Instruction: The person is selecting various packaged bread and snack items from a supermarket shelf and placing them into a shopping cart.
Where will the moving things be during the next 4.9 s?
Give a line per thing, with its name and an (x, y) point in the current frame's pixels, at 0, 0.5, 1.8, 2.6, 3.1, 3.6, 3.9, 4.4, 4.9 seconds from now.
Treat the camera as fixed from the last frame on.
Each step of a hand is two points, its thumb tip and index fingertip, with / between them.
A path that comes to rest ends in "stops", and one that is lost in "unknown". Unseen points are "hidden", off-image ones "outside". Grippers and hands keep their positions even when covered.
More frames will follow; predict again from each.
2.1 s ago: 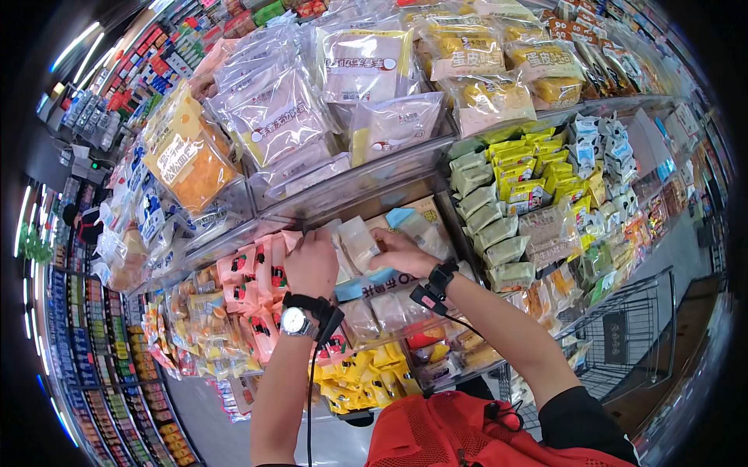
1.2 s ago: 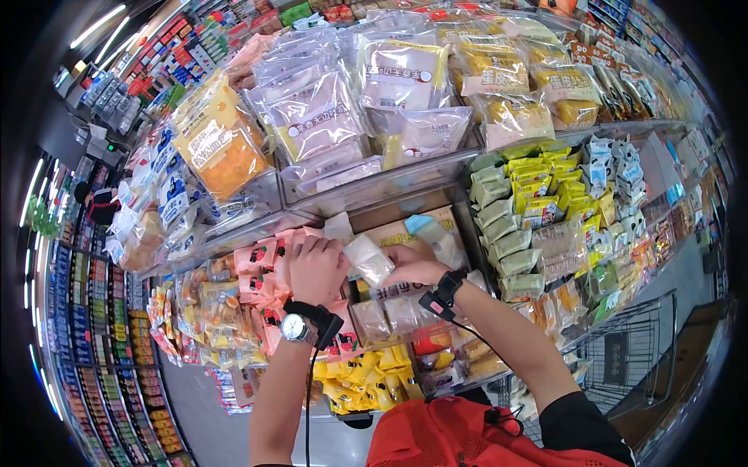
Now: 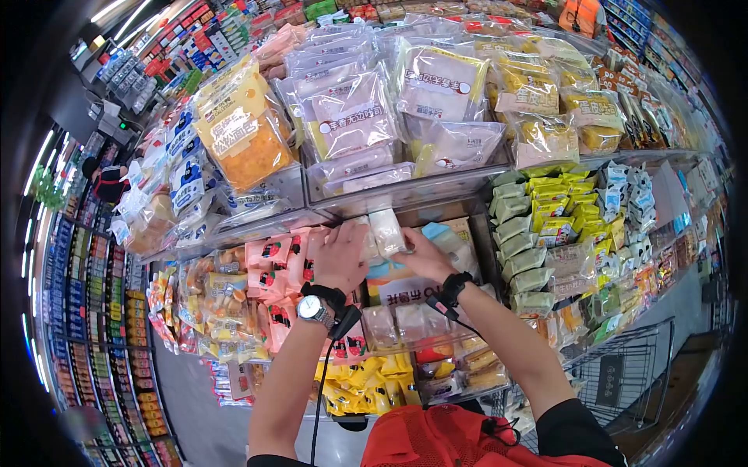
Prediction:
left hand: (361, 261)/(363, 226) (364, 260)/(368, 223) (382, 255)/(400, 225) (375, 256)/(379, 213) (360, 260)/(364, 218) (359, 261)/(366, 220) (364, 261)/(368, 221) (394, 268)/(408, 231) (395, 259)/(398, 232)
right hand: (391, 254)/(393, 233) (387, 258)/(397, 239) (414, 264)/(419, 234) (395, 259)/(402, 239) (397, 260)/(404, 241) (393, 258)/(399, 241) (392, 262)/(401, 241) (414, 267)/(417, 244) (445, 268)/(457, 236)

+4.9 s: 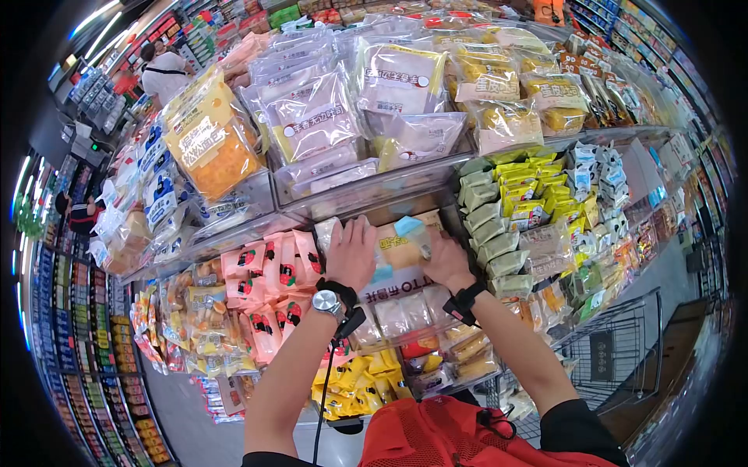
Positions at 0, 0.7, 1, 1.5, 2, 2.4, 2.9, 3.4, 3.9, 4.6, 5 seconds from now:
wrapped triangular sandwich with blue tab: (367, 237) (370, 246) (377, 248) (391, 258) (408, 262) (412, 263) (411, 262) (410, 263) (396, 268) (357, 269) (353, 279)
wrapped triangular sandwich with blue tab: (328, 233) (344, 245) (351, 250) (361, 261) (373, 281) (378, 276) (373, 262) (368, 273) (356, 247) hidden hidden
left hand: (370, 256)/(371, 229) (366, 262)/(363, 221) (345, 265)/(352, 230) (358, 280)/(357, 235) (373, 281)/(368, 246) (377, 262)/(357, 253) (377, 271)/(370, 246) (362, 285)/(371, 259) (372, 254)/(348, 240) (352, 344)/(344, 335) (405, 416)/(404, 409)
right hand: (421, 261)/(431, 228) (368, 268)/(385, 246) (384, 264)/(393, 251) (424, 274)/(422, 270) (439, 278)/(439, 277) (443, 274)/(442, 269) (442, 270)/(443, 263) (443, 275)/(442, 261) (405, 284)/(412, 253) (369, 281)/(363, 245) (364, 293)/(357, 265)

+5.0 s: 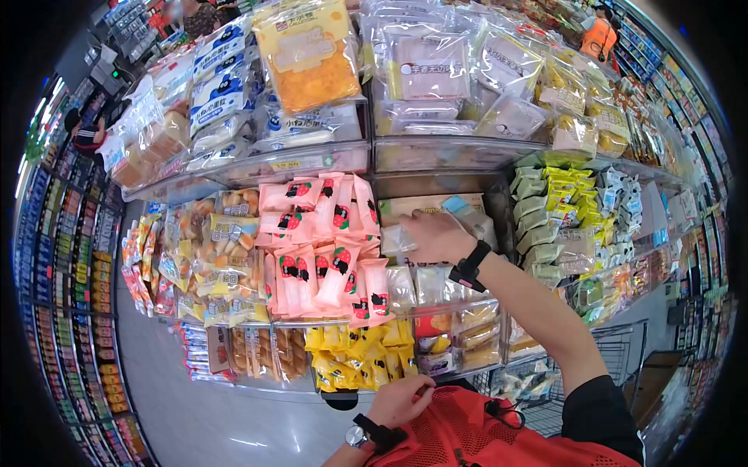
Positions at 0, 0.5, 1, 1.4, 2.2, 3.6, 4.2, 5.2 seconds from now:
wrapped triangular sandwich with blue tab: (399, 238) (403, 231) (410, 223) (416, 240) (405, 240) (396, 243) stops
wrapped triangular sandwich with blue tab: hidden hidden hidden hidden hidden (429, 224) (440, 221) (423, 242)
left hand: (432, 389)/(430, 382) (413, 383)/(414, 375) (408, 373)/(407, 366) (411, 375)/(411, 368) (412, 374)/(412, 367) (411, 371)/(413, 364) stops
right hand: (411, 253)/(408, 224) (446, 229)/(445, 199) (430, 223)/(407, 210) (432, 243)/(418, 213) (409, 255)/(417, 227) (405, 247)/(412, 213) (440, 235)/(448, 203) (462, 219)/(472, 188)

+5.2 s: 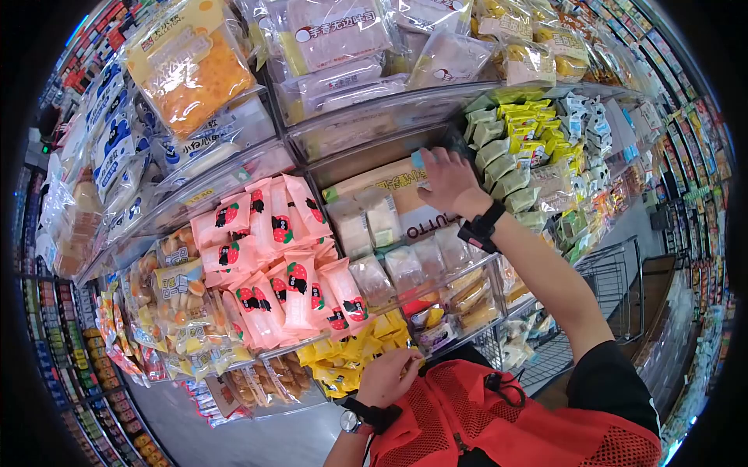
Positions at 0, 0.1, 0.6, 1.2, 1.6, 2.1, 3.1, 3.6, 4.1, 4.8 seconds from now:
wrapped triangular sandwich with blue tab: (430, 170) (436, 172) (408, 209) stops
wrapped triangular sandwich with blue tab: hidden hidden hidden hidden (519, 341) (512, 337) (521, 254) (431, 199) (437, 206) (437, 206)
left hand: (417, 362)/(416, 354) (419, 361)/(419, 353) (431, 360)/(431, 352) (484, 383)/(476, 383) (508, 377)/(503, 377) (512, 375)/(508, 375) (477, 388)/(472, 381) (432, 393)/(428, 385) (449, 384)/(446, 381) (511, 370)/(506, 368)
right hand: (419, 186)/(421, 148) (433, 188)/(438, 155) (398, 204)/(403, 186) (526, 336)/(525, 338) (518, 342)/(529, 334) (513, 336)/(522, 341) (535, 270)/(537, 236) (416, 188)/(422, 172) (473, 244)/(474, 231) (512, 335)/(530, 324)

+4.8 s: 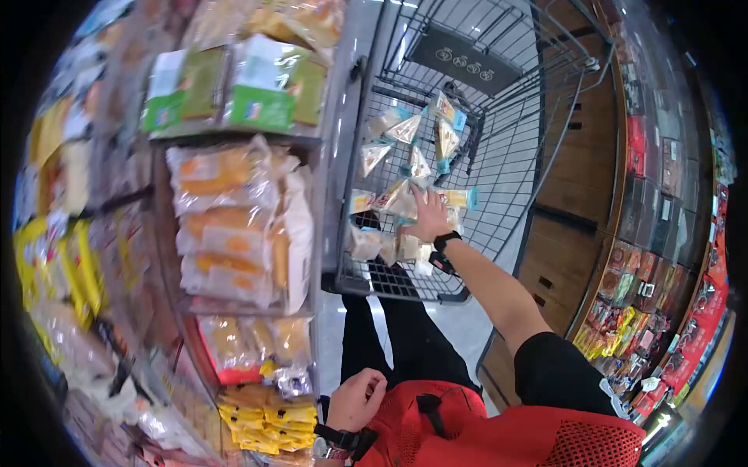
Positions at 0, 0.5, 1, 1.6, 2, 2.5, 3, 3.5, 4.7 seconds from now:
wrapped triangular sandwich with blue tab: (406, 207) (412, 197) (425, 199) (387, 278) (280, 419) outside (127, 425) (117, 389) (126, 392)
wrapped triangular sandwich with blue tab: hidden hidden (429, 176) (419, 179) (441, 198) (424, 264) (447, 306) (453, 314) (446, 321)
left hand: (384, 380)/(379, 376) (410, 249)/(404, 242) (428, 217)/(408, 186) (432, 324)/(385, 250) (330, 457)/(241, 381) outside (126, 427)/(106, 417) (109, 389)/(90, 373) (135, 402)/(107, 375)
right hand: (404, 226)/(414, 184) (418, 209)/(417, 186) (421, 208)/(424, 193) (413, 201)/(425, 185) (435, 198)/(445, 180) (423, 271)/(426, 233) (446, 313)/(450, 271) (449, 320)/(455, 276) (442, 327)/(449, 286)

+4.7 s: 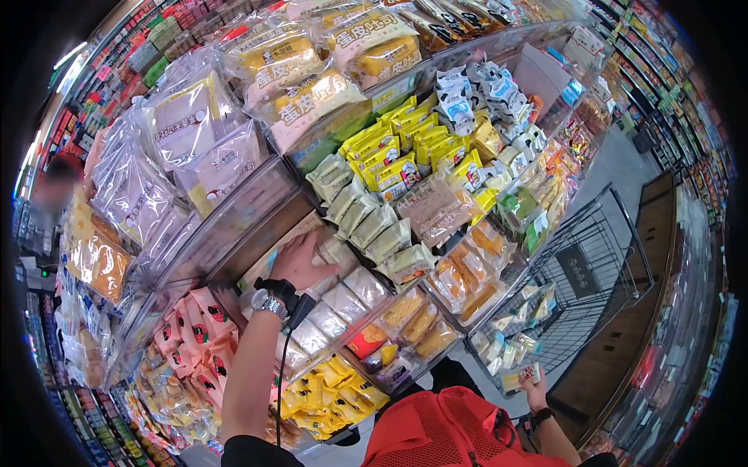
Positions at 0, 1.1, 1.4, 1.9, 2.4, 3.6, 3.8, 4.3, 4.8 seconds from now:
wrapped triangular sandwich with blue tab: (520, 378) (515, 364) (492, 345) (368, 368) (353, 386) (238, 276) (232, 286) (261, 268) (305, 311)
left hand: (338, 267)/(318, 228) (284, 281)/(271, 264) (313, 327)/(293, 296) (377, 392)/(357, 363) (358, 419)/(327, 379) (345, 440)/(346, 427) (325, 432)/(318, 416) (290, 398)/(278, 380) (262, 320)/(254, 303)
right hand: (521, 377)/(531, 360) (517, 367)/(527, 346) (498, 360)/(504, 319) (386, 382)/(361, 337) (367, 396)/(332, 351) (248, 281)/(220, 261) (243, 277)/(211, 275) (258, 281)/(260, 254) (312, 327)/(307, 283)

